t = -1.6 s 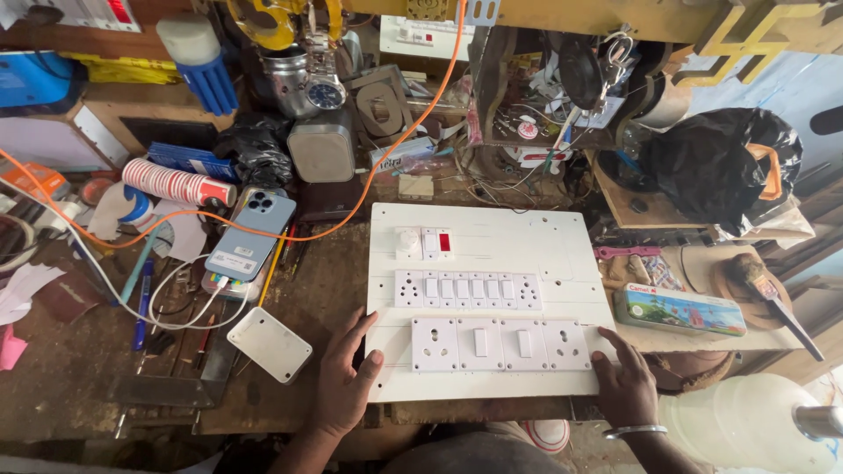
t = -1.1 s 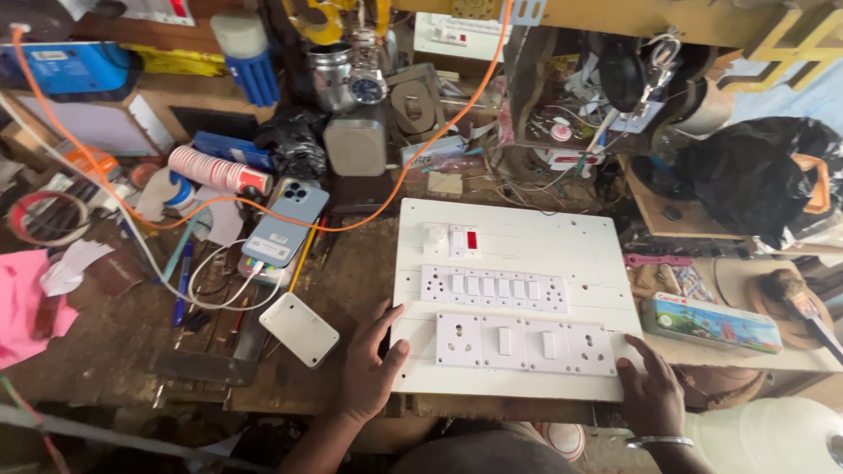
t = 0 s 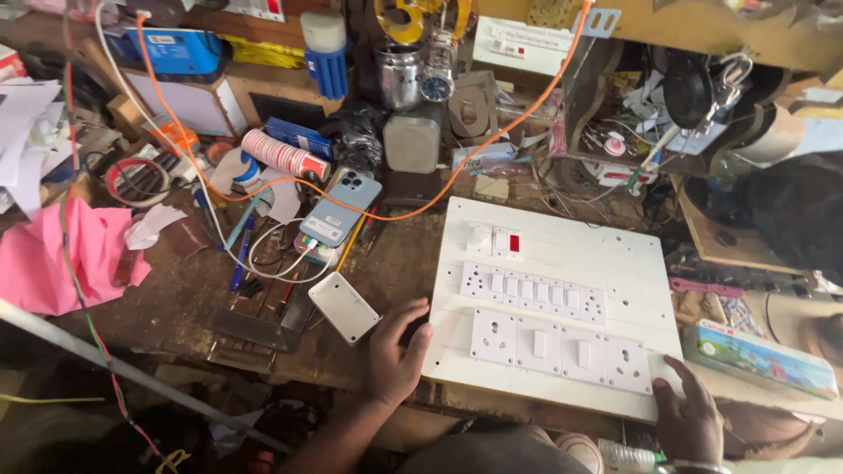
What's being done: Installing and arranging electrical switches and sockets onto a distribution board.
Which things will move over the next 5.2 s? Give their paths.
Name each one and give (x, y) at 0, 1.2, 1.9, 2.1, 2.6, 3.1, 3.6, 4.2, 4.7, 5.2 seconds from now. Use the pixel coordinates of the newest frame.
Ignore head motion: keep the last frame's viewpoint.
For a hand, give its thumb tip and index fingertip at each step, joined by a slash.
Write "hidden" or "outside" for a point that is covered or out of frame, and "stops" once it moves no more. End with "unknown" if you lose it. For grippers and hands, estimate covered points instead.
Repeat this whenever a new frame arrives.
short red pencil: (286, 299) (277, 300) (541, 402) (564, 412) (633, 402) (678, 395) (680, 399) (671, 397) (668, 400) (676, 393)
curved white paper strip: (281, 196) (281, 196) (281, 196) (281, 196) (281, 196) (281, 196) (281, 196) (281, 196) (272, 184) (214, 190)
left hand: (426, 327)/(424, 307) (276, 320)/(264, 303) (534, 416)/(528, 382) (534, 436)/(539, 380) (274, 263)/(265, 257) (216, 260)/(206, 256) (225, 235)/(218, 229) (256, 220)/(277, 202) (266, 210)/(265, 209) (184, 223)/(188, 224)
right hand: (657, 382)/(670, 358) (657, 381)/(671, 357) (574, 417)/(560, 387) (576, 412)/(567, 385) (673, 380)/(670, 376) (660, 389)/(663, 368) (655, 393)/(660, 375) (650, 395)/(653, 372) (670, 385)/(667, 366) (654, 396)/(662, 368)

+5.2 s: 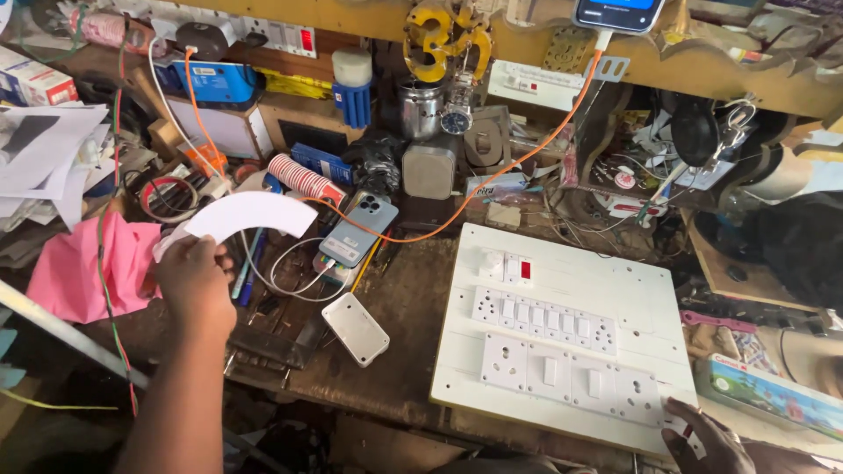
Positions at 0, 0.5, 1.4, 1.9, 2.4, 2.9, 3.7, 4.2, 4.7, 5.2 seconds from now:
short red pencil: (688, 432) (649, 422) (704, 319) (664, 317) stops
curved white paper strip: (242, 211) (585, 394) (658, 331) (654, 342) (660, 346) (658, 342) (658, 341) (660, 341) (656, 341) (652, 337)
left hand: (213, 240)/(216, 241) (534, 386)/(522, 388) (426, 368)/(422, 353) (430, 355)/(428, 341) (648, 362)/(625, 318) (656, 369)/(627, 314) (661, 370)/(625, 313) (655, 369)/(628, 312) (530, 332)/(519, 290) (471, 368)/(463, 328)
right hand: (665, 434)/(672, 404) (623, 427)/(620, 406) (680, 305)/(661, 299) (649, 317)/(646, 314) stops

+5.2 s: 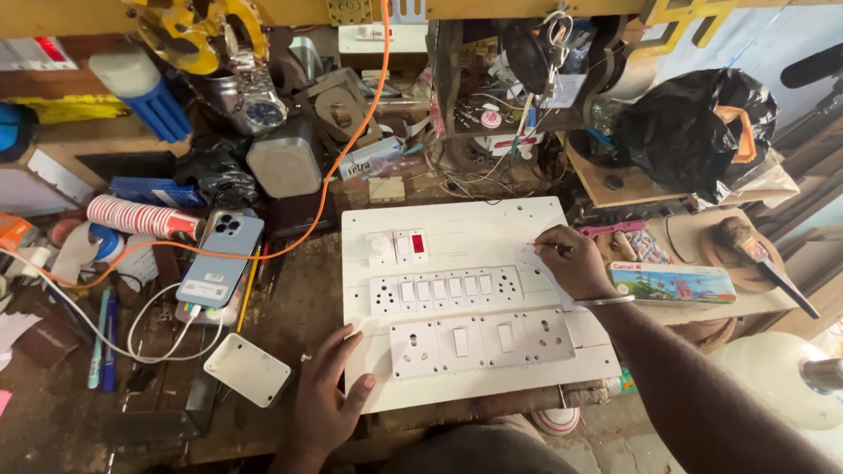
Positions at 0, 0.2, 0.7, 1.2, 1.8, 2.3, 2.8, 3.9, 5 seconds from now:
left hand: (371, 374)/(355, 334) (369, 376)/(359, 337) (418, 400)/(399, 354) (428, 408)/(413, 355) (428, 408)/(413, 357) (427, 407)/(414, 356) (427, 406)/(412, 357) (430, 407)/(418, 355) (459, 407)/(448, 356)

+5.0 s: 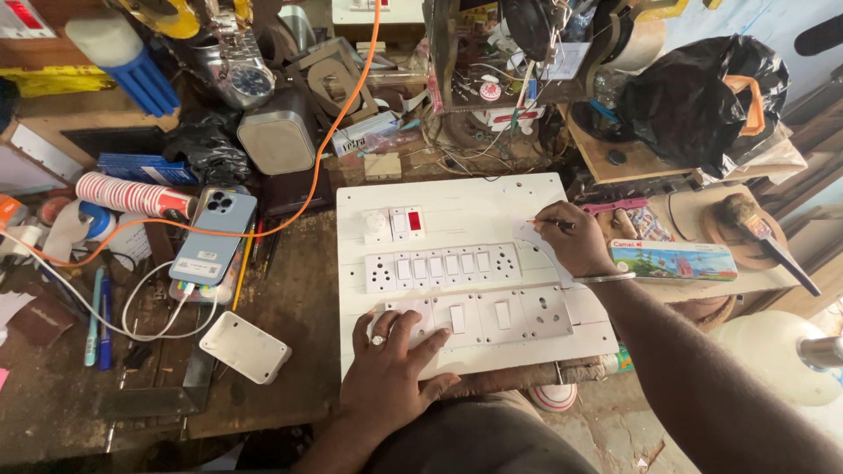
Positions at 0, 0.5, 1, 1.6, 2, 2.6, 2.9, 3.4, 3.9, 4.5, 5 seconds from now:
left hand: (454, 382)/(443, 331) (447, 370)/(420, 328) (449, 371)/(420, 327) (448, 375)/(420, 329) (453, 384)/(428, 323) stops

